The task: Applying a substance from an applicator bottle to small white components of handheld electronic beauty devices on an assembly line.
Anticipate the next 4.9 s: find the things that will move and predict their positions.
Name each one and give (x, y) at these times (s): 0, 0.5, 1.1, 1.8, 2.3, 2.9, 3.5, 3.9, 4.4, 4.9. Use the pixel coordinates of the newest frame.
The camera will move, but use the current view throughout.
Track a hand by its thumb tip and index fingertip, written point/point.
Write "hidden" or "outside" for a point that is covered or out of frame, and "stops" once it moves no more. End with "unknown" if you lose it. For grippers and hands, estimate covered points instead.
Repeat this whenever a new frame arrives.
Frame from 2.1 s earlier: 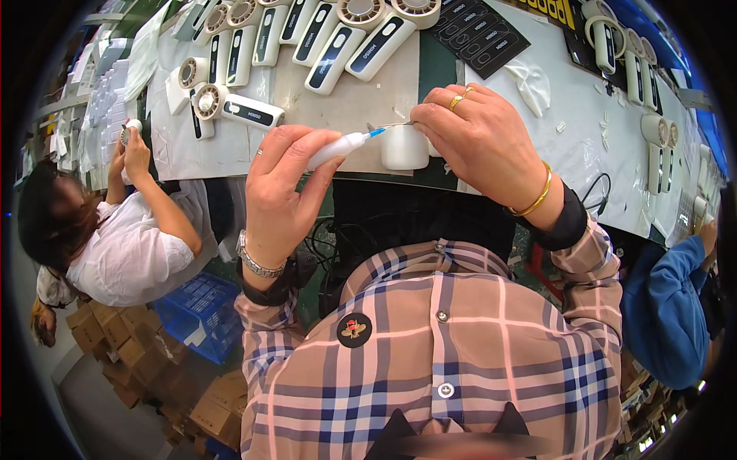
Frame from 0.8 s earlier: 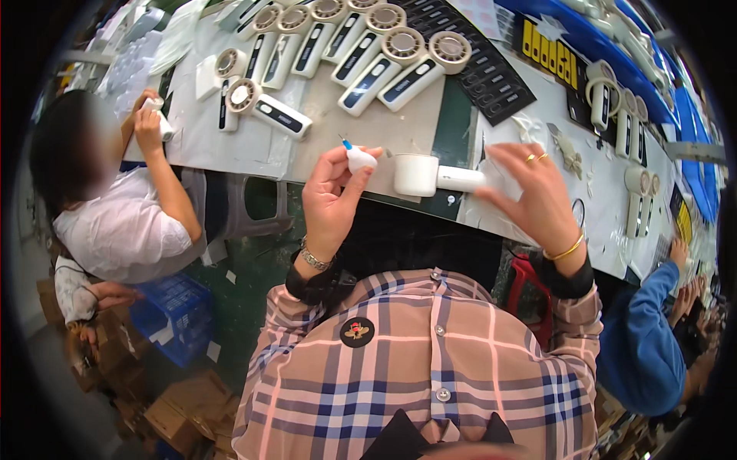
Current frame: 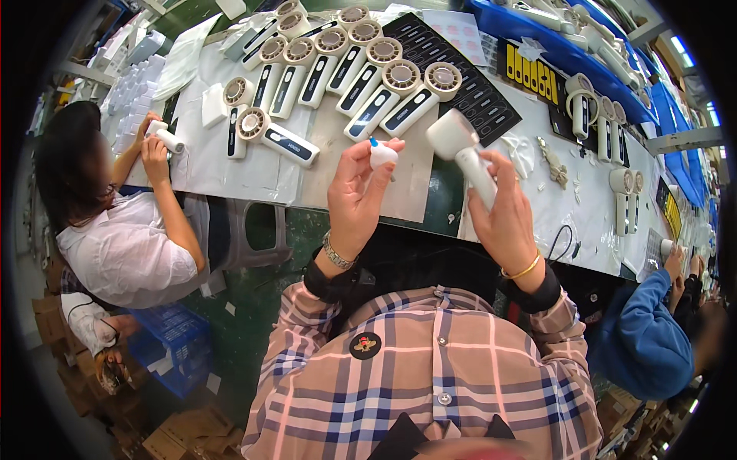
white applicator bottle with blue tip: (382, 155) (373, 164) (353, 164) (345, 159) (359, 162) (379, 161) (379, 157) (358, 160) (372, 169) (377, 169)
white handheld device with round head: (464, 155) (469, 105) (461, 110) stops
white handheld device with round head: (621, 199) (621, 199) (621, 199) (612, 198) (611, 200) (444, 194) (442, 183) (445, 189) stops
left hand: (389, 166)/(383, 147) (380, 170)/(372, 154) (363, 170)/(353, 153) (353, 163)/(344, 148) (369, 170)/(363, 155) (386, 164)/(369, 148) (391, 161)/(375, 146) (367, 167)/(353, 154) (378, 177)/(361, 162) (389, 173)/(374, 156)
right hand: (478, 194)/(489, 157) (463, 140)/(483, 104) (574, 160)/(594, 149) (597, 203)/(610, 200) (595, 211)/(610, 204) (456, 203)/(453, 181) (457, 188)/(452, 168) (502, 176)/(508, 156) (557, 147)/(559, 139) (551, 150)/(556, 151)

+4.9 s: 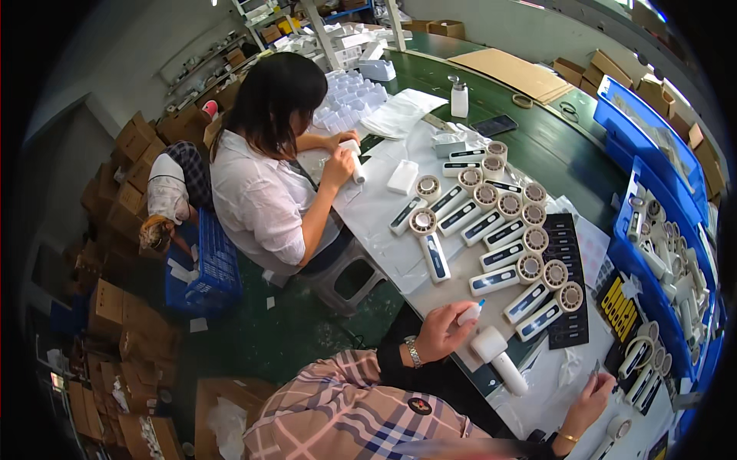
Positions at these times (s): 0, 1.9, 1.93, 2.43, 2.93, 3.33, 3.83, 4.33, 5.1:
white applicator bottle with blue tip: (469, 314) (477, 305) (478, 304) (413, 171) (337, 68) (338, 65) (350, 80) (345, 72) (377, 123)
thin metal blade: (595, 377) (534, 384) (535, 384) (535, 388) (540, 392) stops
left hand: (474, 322)/(474, 304) (478, 315)/(478, 297) (478, 315)/(478, 297) (420, 183)/(416, 172) (347, 67)/(341, 68) (347, 66)/(341, 66) (357, 82)/(351, 80) (353, 73)/(346, 73) (386, 129)/(380, 124)
right hand: (591, 375)/(595, 377) (533, 382)/(537, 378) (533, 382)/(537, 378) (535, 385)/(537, 381) (539, 388)/(544, 382) stops

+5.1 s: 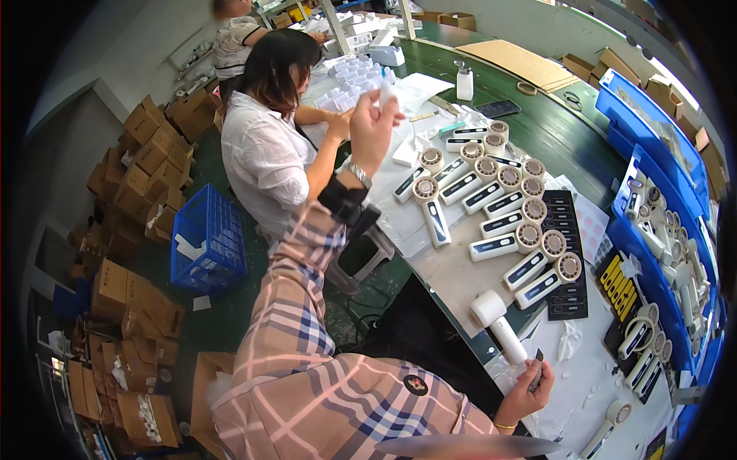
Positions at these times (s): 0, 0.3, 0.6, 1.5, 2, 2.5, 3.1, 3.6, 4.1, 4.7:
white applicator bottle with blue tip: (387, 94) (424, 172) (448, 225) (471, 272) stops
left hand: (395, 99)/(390, 96) (428, 177)/(424, 166) (451, 232)/(449, 215) (474, 280)/(473, 263) stops

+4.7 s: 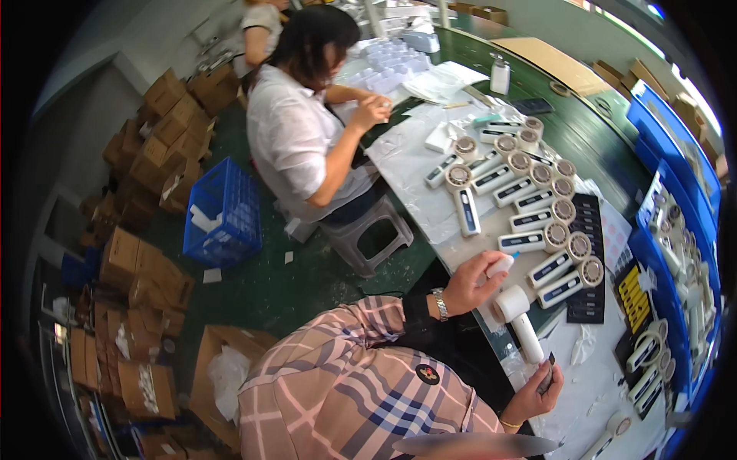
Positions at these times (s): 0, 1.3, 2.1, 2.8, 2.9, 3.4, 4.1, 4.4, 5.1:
white applicator bottle with blue tip: (500, 266) (495, 284) hidden hidden (498, 282) (499, 283) (500, 283) (500, 283) hidden
left hand: (500, 275)/(502, 257) (498, 290)/(499, 274) unknown

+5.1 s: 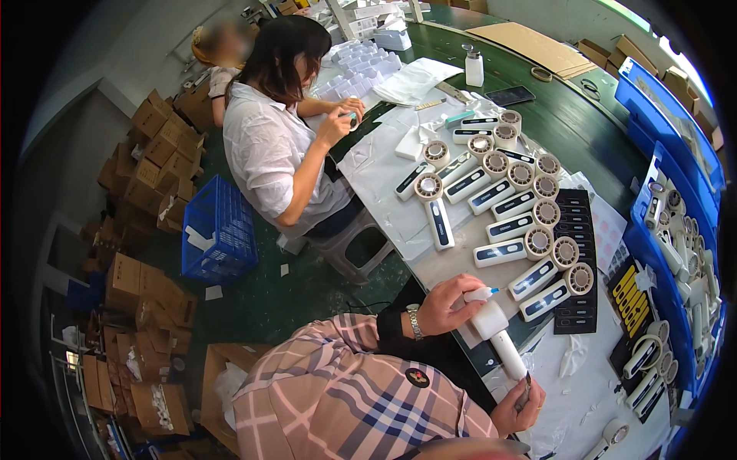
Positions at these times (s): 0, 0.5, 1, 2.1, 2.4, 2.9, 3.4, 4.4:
white applicator bottle with blue tip: hidden hidden (478, 296) (471, 280) (482, 282) (491, 287) stops
thin metal blade: (526, 389) (526, 388) (527, 390) (530, 352) (516, 338) (507, 317) stops
right hand: (524, 381)/(531, 378) (523, 382)/(531, 378) (525, 383)/(532, 378) (528, 356)/(536, 351) (519, 345)/(523, 337) (513, 328)/(515, 318) stops

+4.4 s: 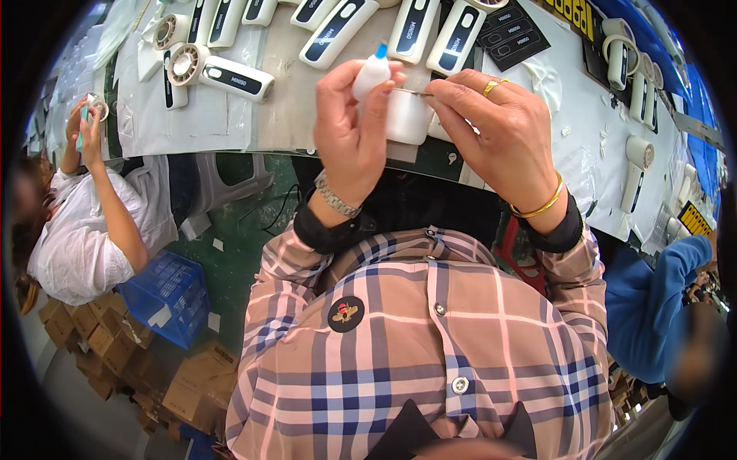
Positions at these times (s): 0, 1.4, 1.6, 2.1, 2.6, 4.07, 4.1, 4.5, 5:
white applicator bottle with blue tip: (372, 77) (341, 115) (344, 111) (345, 103) (332, 101) (382, 93) (382, 98) (291, 105) (260, 116)
white handheld device with round head: (426, 121) (426, 121) (426, 121) (426, 121) (426, 121) (444, 124) (445, 129) (388, 106) (304, 116)
left hand: (385, 88)/(365, 64) (341, 125)/(333, 99) (343, 120)/(340, 93) (340, 114)/(343, 84) (342, 113)/(329, 97) (385, 107)/(372, 93) (382, 108)/(369, 93) (304, 113)/(285, 103) (271, 121)/(253, 113)
right hand: (444, 103)/(436, 91) (442, 103)/(437, 91) (442, 103)/(438, 90) (441, 103)/(437, 93) (442, 99)/(440, 89) (475, 139)/(483, 117) (472, 140)/(481, 118) (433, 124)/(437, 103) (357, 156)/(321, 144)

